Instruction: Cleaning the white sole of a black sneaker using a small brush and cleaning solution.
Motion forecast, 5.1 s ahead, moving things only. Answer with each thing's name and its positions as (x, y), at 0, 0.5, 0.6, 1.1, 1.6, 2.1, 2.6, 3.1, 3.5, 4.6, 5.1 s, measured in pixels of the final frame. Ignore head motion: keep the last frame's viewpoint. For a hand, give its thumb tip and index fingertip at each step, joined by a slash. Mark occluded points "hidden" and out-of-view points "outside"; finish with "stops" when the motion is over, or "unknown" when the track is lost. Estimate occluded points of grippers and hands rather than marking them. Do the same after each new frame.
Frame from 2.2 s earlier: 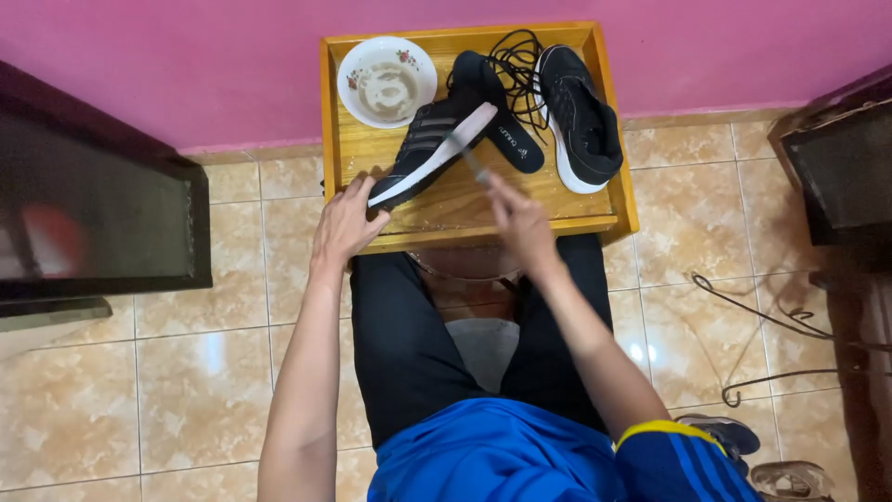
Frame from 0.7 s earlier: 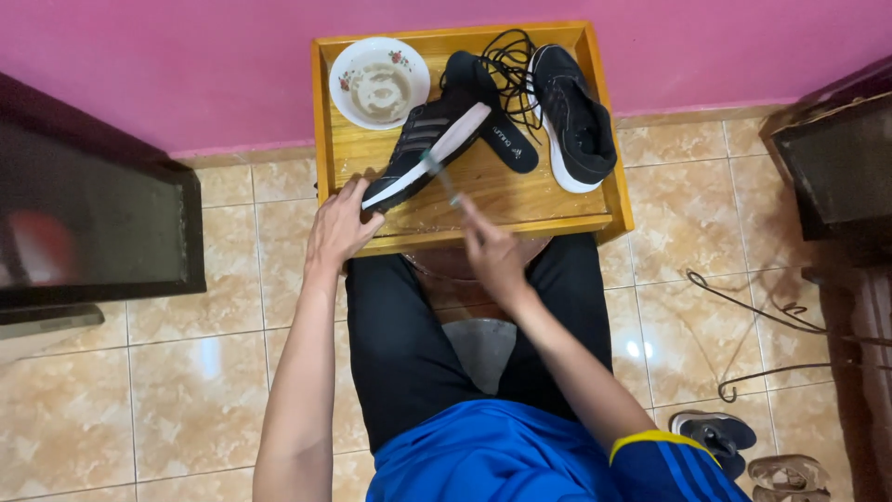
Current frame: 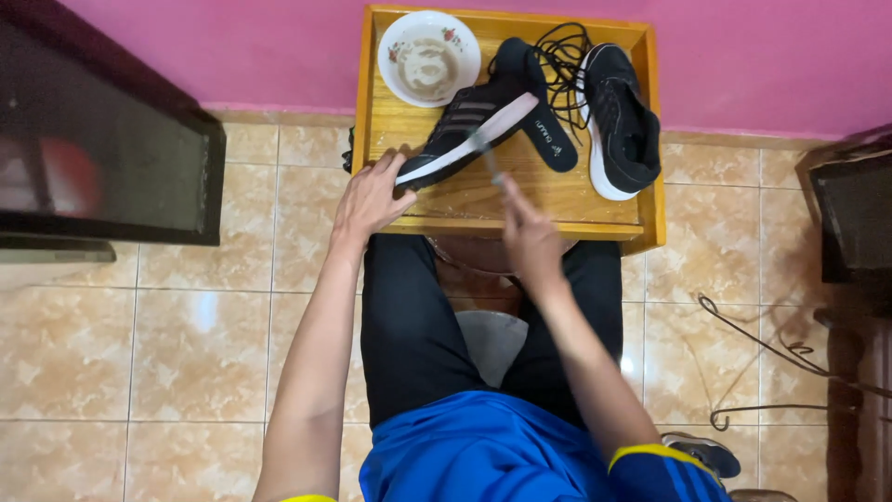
small teal toothbrush: (489, 159) (531, 135) (552, 124) (482, 170) (465, 169) (485, 148) (522, 123) (532, 116) (517, 126) (520, 143) (549, 128)
left hand: (415, 191)/(406, 164) (415, 191)/(408, 164) (414, 192)/(408, 162) (414, 191)/(407, 163) (413, 191)/(403, 164) (409, 182)/(407, 163) (427, 200)/(413, 159) (439, 203)/(414, 155) (425, 190)/(417, 156) stops
right hand: (505, 211)/(499, 179) (539, 171)/(533, 150) (558, 152)/(556, 141) (499, 217)/(495, 190) (485, 219)/(480, 191) (498, 194)/(492, 166) (534, 171)/(528, 146) (543, 158)/(540, 134) (525, 172)/(522, 150) (533, 187)/(528, 164) (559, 167)/(555, 147)

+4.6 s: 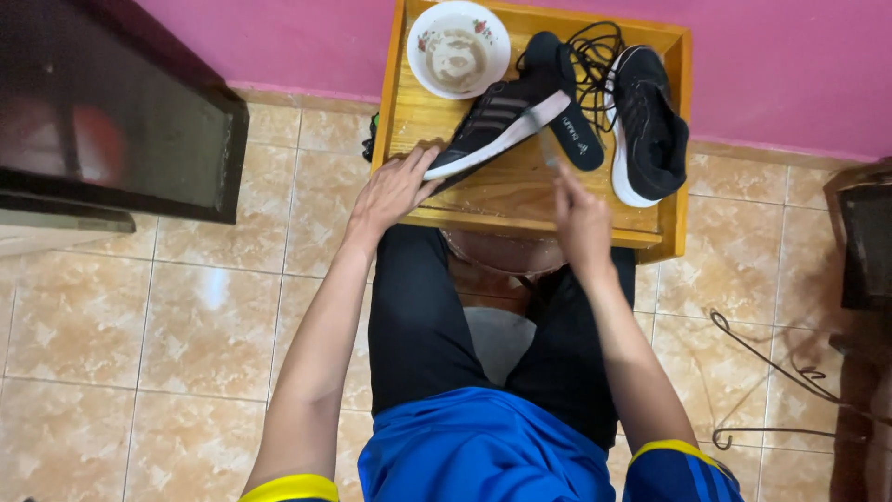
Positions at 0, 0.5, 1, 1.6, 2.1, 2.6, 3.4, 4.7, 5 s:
small teal toothbrush: (544, 142) (575, 129) (575, 122) (575, 124) (578, 119) (582, 128) (489, 183) (489, 187) (465, 194)
left hand: (442, 180)/(442, 149) (445, 178)/(445, 147) (438, 179)/(446, 136) (448, 190)/(447, 125) (441, 185)/(440, 152) (437, 187)/(439, 159) stops
right hand: (553, 187)/(550, 164) (581, 169)/(579, 148) (588, 157)/(585, 141) (588, 162)/(586, 145) (591, 150)/(589, 137) (588, 164)/(585, 147) (502, 230)/(500, 198) (500, 238)/(502, 205) (482, 244)/(483, 215)

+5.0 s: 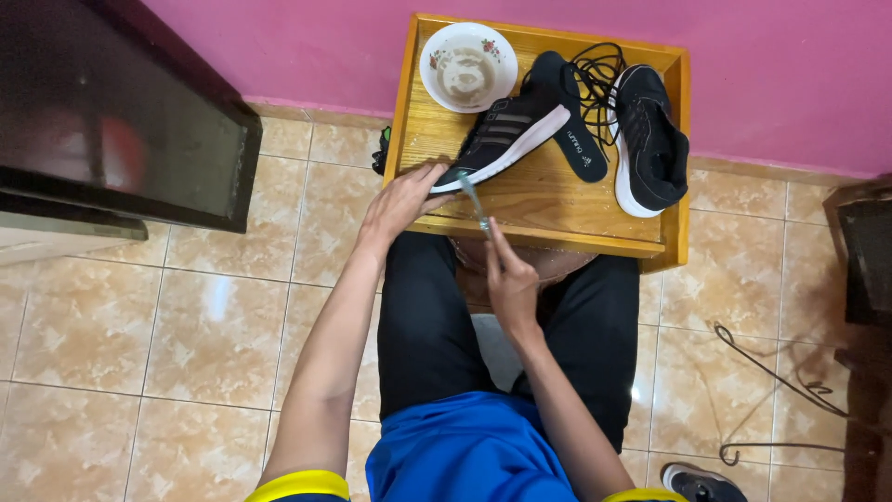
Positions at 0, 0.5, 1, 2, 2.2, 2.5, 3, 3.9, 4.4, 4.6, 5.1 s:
small teal toothbrush: (474, 201) (464, 204) (455, 207) (579, 136) (566, 146) (581, 136) (589, 162) (578, 155) (581, 153) (588, 164) (528, 191)
right hand: (491, 249)/(491, 221) (478, 252)/(480, 220) (474, 255)/(474, 224) (580, 175)/(580, 153) (570, 188)/(567, 165) (593, 168)/(590, 151) (597, 197)/(598, 175) (578, 198)/(578, 173) (579, 195)/(579, 173) (593, 199)/(592, 181) (528, 239)/(531, 209)

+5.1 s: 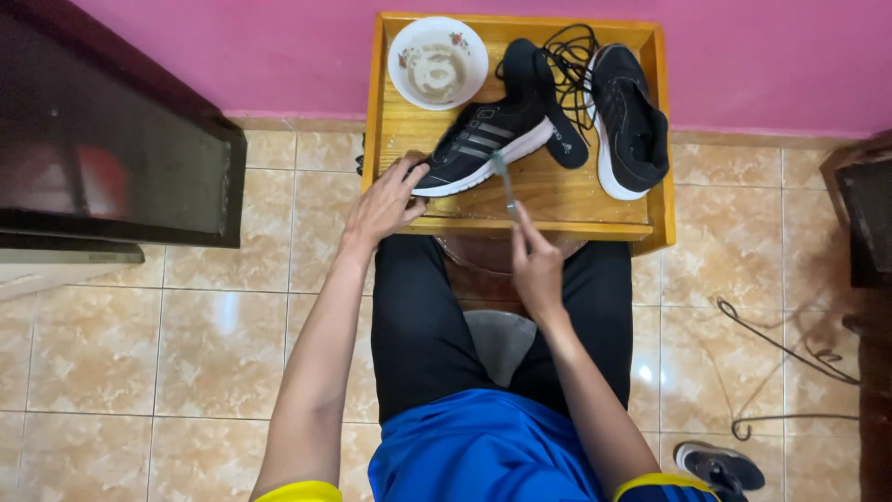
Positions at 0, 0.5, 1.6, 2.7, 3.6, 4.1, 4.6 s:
small teal toothbrush: (506, 185) (506, 182) (498, 189) (461, 204) (420, 214) (450, 209) (549, 149)
right hand: (510, 234)/(511, 203) (514, 228)/(514, 198) (507, 235)/(505, 206) (476, 247)/(475, 217) (440, 256)/(436, 229) (470, 252)/(467, 226) (560, 194)/(560, 172)

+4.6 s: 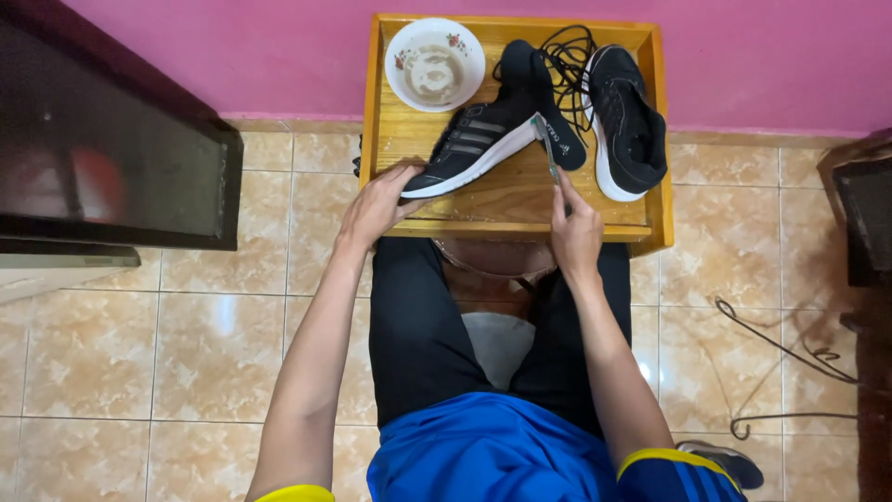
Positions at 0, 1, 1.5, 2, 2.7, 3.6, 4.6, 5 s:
small teal toothbrush: (546, 148) (560, 161) (541, 183) (535, 177) (453, 208) (469, 193) (441, 211) (495, 201)
right hand: (558, 193)/(558, 171) (567, 206)/(566, 187) (544, 230)/(546, 206) (539, 226)/(541, 202) (473, 256)/(467, 225) (479, 244)/(479, 213) (458, 259)/(456, 227) (498, 248)/(502, 216)

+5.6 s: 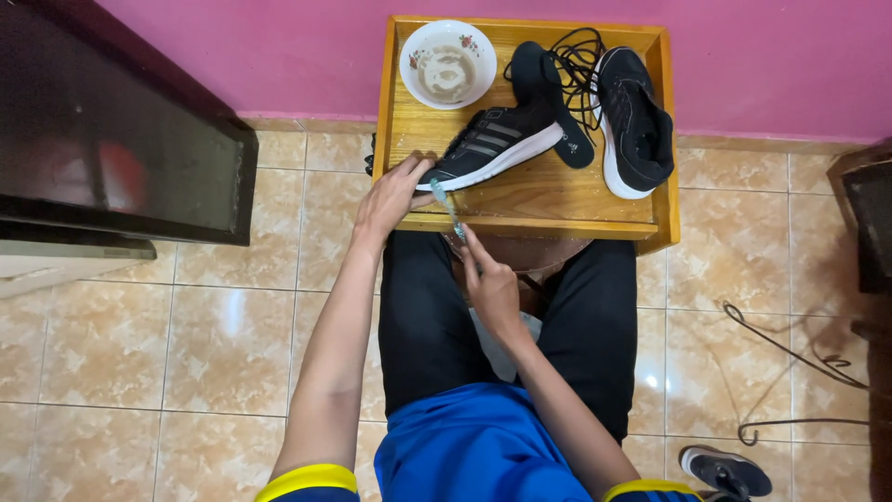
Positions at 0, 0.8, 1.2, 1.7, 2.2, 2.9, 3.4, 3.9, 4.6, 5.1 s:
small teal toothbrush: (450, 209) (470, 198) (521, 178) (544, 158) (545, 156) (570, 142) (569, 169) (533, 183) (439, 208) (444, 202)
right hand: (466, 256)/(463, 226) (483, 250)/(483, 218) (527, 225)/(527, 197) (544, 201)/(544, 178) (551, 200)/(549, 179) (578, 172)/(576, 160) (569, 214)/(573, 194) (536, 231)/(539, 201) (458, 253)/(455, 225) (460, 250)/(459, 220)

